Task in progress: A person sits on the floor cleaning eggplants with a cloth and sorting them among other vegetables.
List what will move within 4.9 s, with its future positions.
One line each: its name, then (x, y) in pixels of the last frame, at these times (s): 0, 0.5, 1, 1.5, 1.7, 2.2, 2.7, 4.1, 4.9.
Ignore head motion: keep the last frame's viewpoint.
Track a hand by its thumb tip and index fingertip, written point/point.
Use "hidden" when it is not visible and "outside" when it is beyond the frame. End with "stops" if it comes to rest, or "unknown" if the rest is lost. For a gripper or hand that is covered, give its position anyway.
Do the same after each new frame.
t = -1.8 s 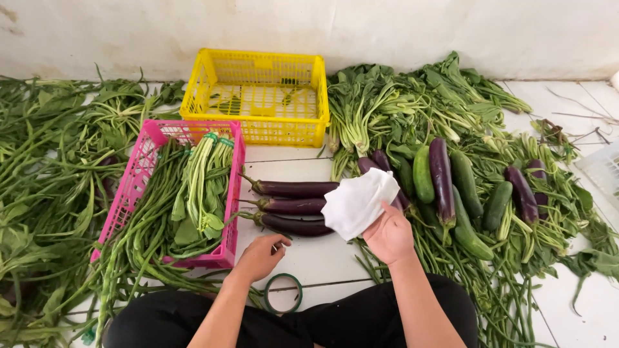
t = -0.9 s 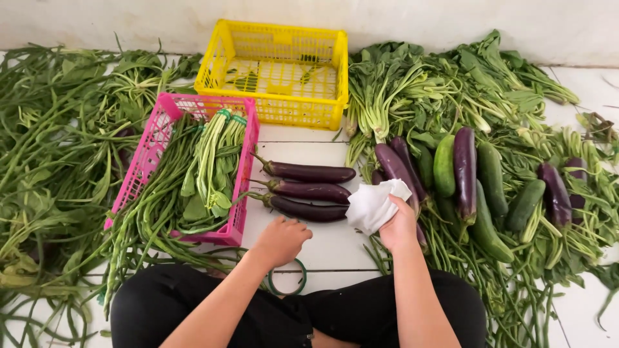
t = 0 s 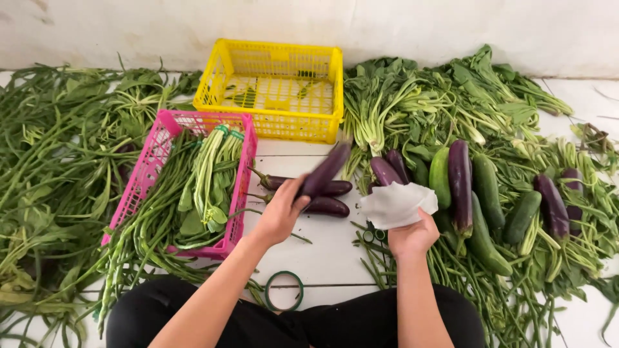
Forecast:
white cloth: (397, 205) (373, 202) (356, 188) (295, 207) (288, 224) (321, 195) (368, 188) (303, 210) (344, 190)
long purple eggplant: (322, 175) (294, 210) (315, 219) (308, 215) (298, 209) (316, 232) (325, 232) (309, 221) (320, 230)
left hand: (310, 192)/(308, 173) (286, 205)/(290, 190) (303, 211)/(312, 199) (292, 214)/(310, 213) (295, 213)/(303, 202) (307, 215)/(323, 222) (315, 221)/(333, 226) (304, 217)/(324, 221) (311, 220)/(330, 223)
right hand: (418, 206)/(417, 193) (396, 200)/(386, 191) (357, 200)/(351, 189) (299, 234)/(292, 206) (296, 252)/(283, 221) (325, 211)/(322, 187) (372, 191)/(372, 191) (309, 231)/(303, 206) (349, 202)/(352, 188)

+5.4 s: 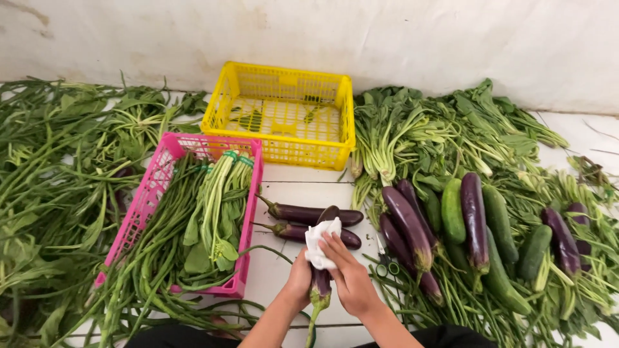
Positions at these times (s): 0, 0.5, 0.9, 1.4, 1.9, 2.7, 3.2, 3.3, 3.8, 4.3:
white cloth: (322, 243) (374, 228) (348, 227) (319, 246) (347, 221) (332, 233) (357, 214) (353, 216) (328, 234) (316, 247)
long purple eggplant: (322, 256) (337, 270) (335, 267) (318, 252) (326, 265) (319, 262) (334, 267) (332, 268) (320, 270) (318, 260)
left hand: (309, 248)/(325, 249) (328, 257)/(345, 263) (326, 255)/(344, 258) (305, 250)/(325, 249) (315, 249)/(337, 251) (309, 246)/(329, 250) (324, 256)/(344, 263) (322, 256)/(343, 258) (310, 250)/(331, 260) (311, 252)/(330, 259)
right hand: (329, 268)/(316, 243) (380, 227)/(376, 228) (356, 236)/(355, 221) (323, 278)/(310, 255) (356, 238)/(352, 216) (331, 263)/(328, 235) (364, 228)/(362, 212) (359, 229)/(355, 211) (333, 253)/(327, 232) (321, 278)/(309, 256)

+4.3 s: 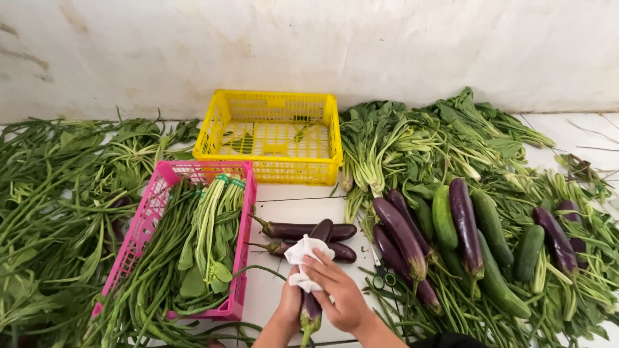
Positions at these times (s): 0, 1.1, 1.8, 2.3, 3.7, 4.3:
white cloth: (307, 259) (360, 228) (364, 231) (355, 233) (361, 246) (365, 252)
long purple eggplant: (312, 273) (337, 285) (329, 273) (330, 277) (339, 290) (343, 289)
left hand: (304, 265)/(324, 271) (325, 275)/(344, 284) (315, 269)/(344, 270) (317, 270)/(344, 278) (339, 286)/(346, 275) (344, 293)/(336, 267)
right hand: (313, 289)/(300, 268) (371, 229)/(363, 248) (396, 225)/(360, 219) (405, 228)/(361, 235) (344, 254)/(349, 272) (355, 257)/(349, 270)

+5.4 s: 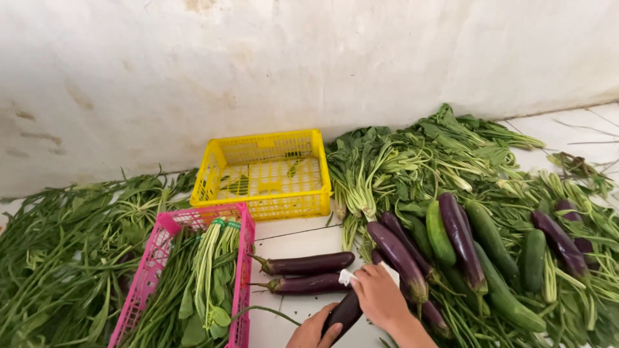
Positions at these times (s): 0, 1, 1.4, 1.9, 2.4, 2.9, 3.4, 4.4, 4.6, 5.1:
white cloth: (368, 276) (365, 281) (358, 260) (328, 265) (300, 297) (357, 243) (322, 264) (335, 275) (335, 266) (310, 274)
long purple eggplant: (343, 314) (344, 321) (346, 304) (319, 301) (310, 299) (328, 310) (325, 319) (322, 306) (318, 302) (320, 317)
left hand: (338, 326)/(336, 305) (341, 327)/(340, 311) (335, 318)/(337, 306) (314, 301)/(321, 297) (304, 301)/(328, 314) (313, 302)/(333, 315) (312, 302)/(332, 316) (306, 304)/(330, 312) (300, 300)/(319, 295) (306, 302)/(323, 302)
right hand: (354, 281)/(356, 283) (349, 286)/(358, 302) (378, 253)/(354, 254) (332, 285)/(331, 269) (314, 327)/(291, 307) (371, 254)/(361, 241) (331, 271)/(318, 266) (350, 270)/(349, 263) (335, 290)/(328, 278) (326, 288)/(312, 271)

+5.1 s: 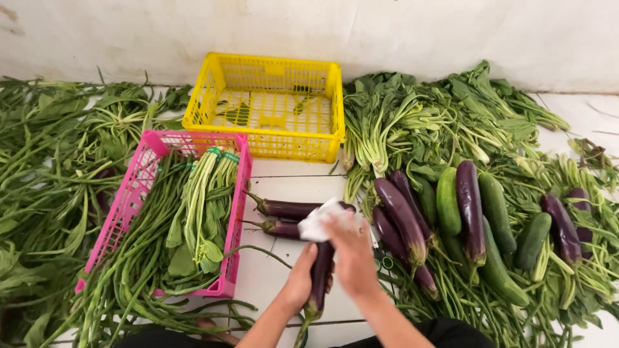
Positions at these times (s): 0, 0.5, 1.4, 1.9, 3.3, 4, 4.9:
white cloth: (322, 221) (303, 246) (303, 259) (344, 220) (369, 207) (350, 220) (375, 224)
long purple eggplant: (321, 263) (308, 245) (302, 242) (334, 272) (327, 265) (330, 268) (345, 263)
left hand: (310, 247)/(326, 249) (299, 249)/(318, 257) (303, 237)/(325, 241) (328, 259)/(339, 256) (316, 246)/(339, 268) (328, 261)/(328, 254) (337, 265)/(336, 254)
right hand: (337, 239)/(324, 219) (313, 279)/(298, 260) (314, 294)/(298, 276) (359, 233)/(346, 217) (382, 231)/(376, 212) (355, 242)/(340, 224) (392, 225)/(381, 223)

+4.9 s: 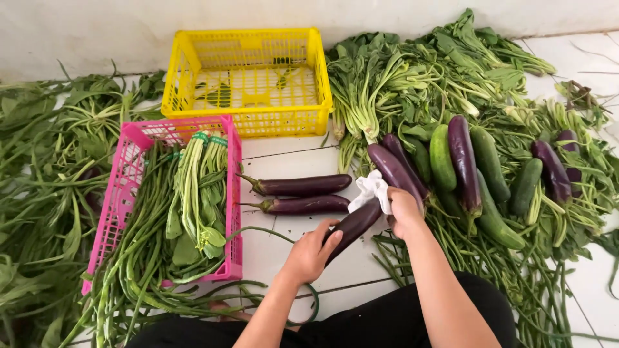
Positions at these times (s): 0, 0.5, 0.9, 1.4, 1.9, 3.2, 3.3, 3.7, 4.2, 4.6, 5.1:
white cloth: (371, 191) (303, 236) (339, 258) (347, 259) (347, 259) (347, 259) (347, 259) (347, 259) (347, 259) (337, 257) (353, 246)
long purple eggplant: (346, 232) (299, 206) (292, 203) (306, 209) (313, 136) (312, 78) stops
left hand: (338, 235)/(336, 225) (298, 215)/(299, 204) (276, 200)/(293, 200) (317, 212)/(299, 204) (304, 225)/(308, 211) (303, 224)/(303, 197) (305, 224)/(305, 198) (312, 229)/(308, 200) (308, 228)/(310, 207) (302, 234)/(307, 218) (299, 240)/(304, 225)
right hand: (388, 190)/(378, 190) (313, 239)/(304, 230) (350, 250)/(343, 246) (321, 231)/(322, 217) (319, 157)/(325, 144) (310, 94)/(324, 95) (311, 91)/(319, 92) (326, 96)/(327, 85) (356, 231)/(352, 222) (345, 253)/(348, 249) (356, 228)/(356, 225)

